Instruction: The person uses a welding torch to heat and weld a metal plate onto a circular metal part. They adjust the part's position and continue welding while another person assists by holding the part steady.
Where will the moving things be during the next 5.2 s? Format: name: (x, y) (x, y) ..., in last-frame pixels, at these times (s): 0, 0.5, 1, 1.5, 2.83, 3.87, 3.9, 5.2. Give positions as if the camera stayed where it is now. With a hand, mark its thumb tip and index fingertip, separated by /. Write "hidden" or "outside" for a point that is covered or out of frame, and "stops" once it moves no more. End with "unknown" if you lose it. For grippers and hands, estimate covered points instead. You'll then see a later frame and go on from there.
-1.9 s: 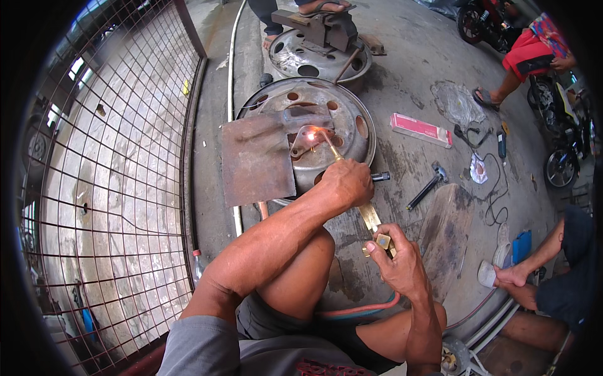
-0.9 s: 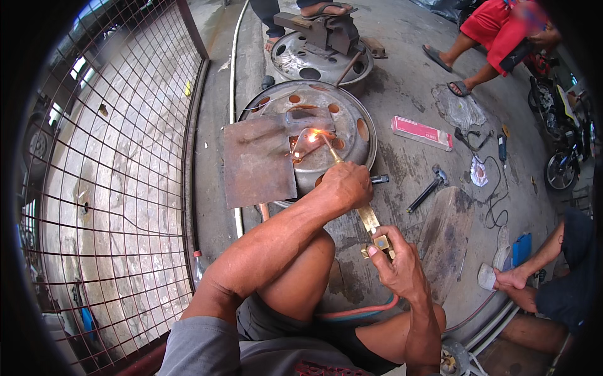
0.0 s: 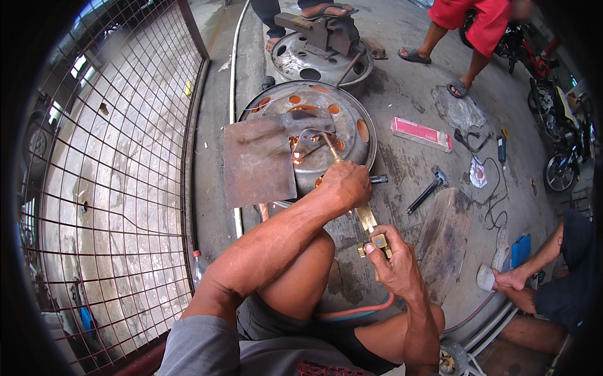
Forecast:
brass gas torch: (362, 207) (362, 209) (362, 211) (363, 211) (406, 157) (347, 204) stops
small dark lighter: (378, 179) (379, 181) (376, 185) (378, 186) (429, 200) (367, 186) stops
left hand: (363, 187)/(352, 188) (364, 189)/(354, 189) (363, 193)/(352, 191) (363, 193)/(354, 192) (399, 197)/(411, 172) (357, 204)/(344, 211) (357, 204)/(343, 210) (353, 204)/(342, 206)
right hand: (369, 247)/(374, 238) (370, 249)/(376, 240) (367, 252)/(377, 242) (365, 252)/(374, 242) (372, 269)/(394, 228) (369, 256)/(366, 242) (369, 256)/(366, 242) (369, 252)/(366, 235)

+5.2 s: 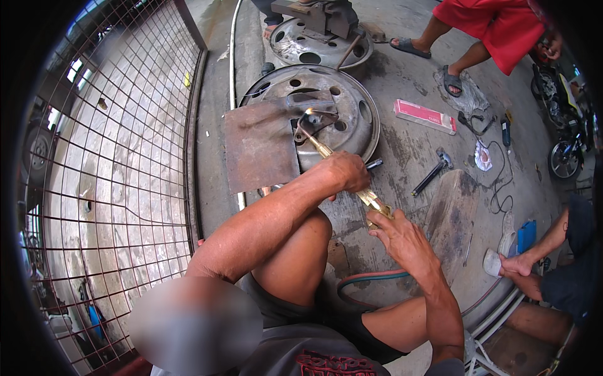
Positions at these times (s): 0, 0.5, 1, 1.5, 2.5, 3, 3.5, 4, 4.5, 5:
left hand: (358, 185)/(347, 187) (361, 181)/(349, 187) (366, 180)/(347, 186) stops
right hand: (376, 233)/(372, 216) (375, 233)/(373, 215) (375, 233)/(374, 216) (375, 234)/(374, 215) (383, 230)/(378, 199) (391, 221)/(394, 217) stops

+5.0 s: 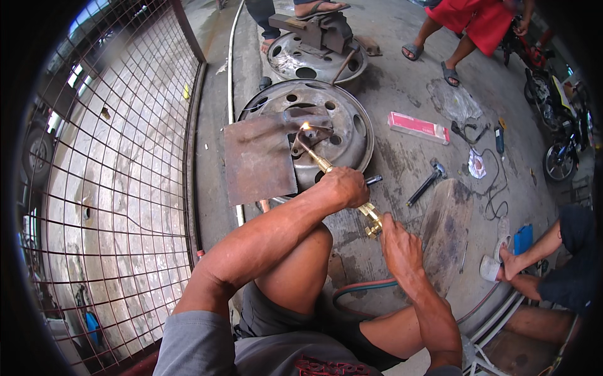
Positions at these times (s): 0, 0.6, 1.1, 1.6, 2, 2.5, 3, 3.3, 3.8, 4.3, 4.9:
brass gas torch: (350, 191) (349, 189) (380, 155) (379, 155) (416, 198) (449, 201) (445, 217) (448, 217) (449, 216) (434, 209) (424, 213)
small dark lighter: (373, 180) (376, 183) (422, 196) (413, 187) (419, 189) (410, 209) (407, 223) (421, 227) (432, 218) (238, 243) (232, 195)
left hand: (363, 193)/(349, 196) (364, 195)/(353, 195) (407, 185)/(389, 182) (416, 188)/(412, 172) (424, 193)/(419, 183) (401, 205)/(395, 203) (402, 225)/(394, 218) (411, 227)/(405, 220) (435, 227)/(417, 212) (245, 232)/(250, 248) (242, 188)/(257, 189)
right hand: (386, 231)/(389, 224) (389, 234)/(391, 219) (407, 233)/(417, 206) (400, 236)/(409, 215) (432, 225)/(423, 233) (472, 220)/(453, 226) (438, 244)/(445, 243) (434, 251)/(453, 249) (434, 248)/(444, 245) (436, 239)/(438, 239) (429, 242)/(432, 240)

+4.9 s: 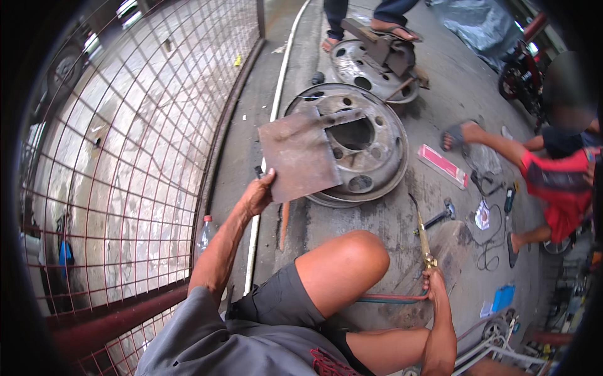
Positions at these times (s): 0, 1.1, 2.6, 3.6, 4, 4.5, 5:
brass gas torch: (425, 244) (413, 244) (406, 241) (406, 241) (406, 241) (406, 241) hidden
rusty square metal plate with tab: (298, 155) (227, 168) (257, 185) (257, 185) (257, 185) (257, 185) (254, 191)
small dark lighter: (259, 172) (186, 176) hidden hidden hidden (284, 246) (230, 218)
small silver wrench: hidden hidden (444, 300) (443, 307) (463, 261) hidden hidden
left hand: (272, 169)/(284, 174) (203, 170)/(207, 181) (265, 254)/(257, 250) (291, 256)/(286, 252) (305, 257)/(304, 253) (285, 235)/(279, 243) (236, 209)/(236, 221)
right hand: (424, 272)/(427, 270) (407, 273)/(407, 274) (439, 311)/(443, 313) (442, 316)/(440, 315) (467, 277)/(464, 281) (405, 263)/(402, 265) (399, 274)/(396, 276)

